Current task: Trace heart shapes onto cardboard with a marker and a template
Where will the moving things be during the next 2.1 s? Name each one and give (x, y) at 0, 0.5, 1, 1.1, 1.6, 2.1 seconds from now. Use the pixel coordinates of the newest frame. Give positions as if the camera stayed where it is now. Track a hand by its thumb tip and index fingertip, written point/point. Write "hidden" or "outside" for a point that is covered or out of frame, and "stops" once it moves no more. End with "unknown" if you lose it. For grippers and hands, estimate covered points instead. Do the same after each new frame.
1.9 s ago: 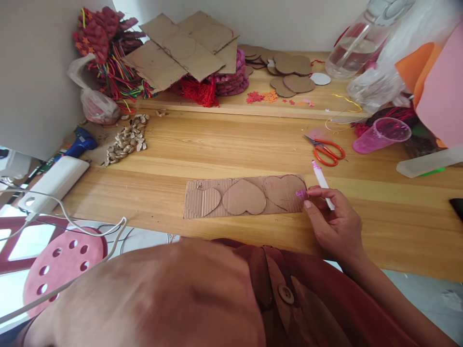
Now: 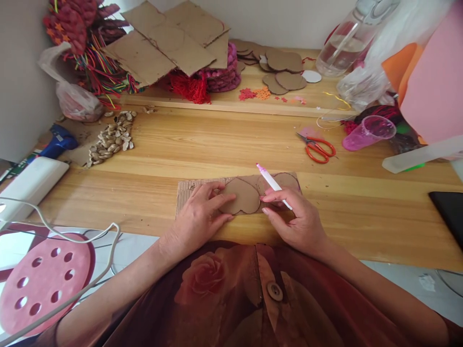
white and pink marker: (274, 185) (274, 186) (286, 184) (286, 184) (277, 187) (281, 185)
left hand: (229, 211)/(234, 198) (232, 212)/(241, 200) (231, 211)/(246, 202) stops
right hand: (267, 208)/(263, 203) (268, 209)/(264, 202) (278, 203)/(275, 200) (279, 202)/(275, 200) (273, 206)/(268, 203) (274, 203)/(269, 201)

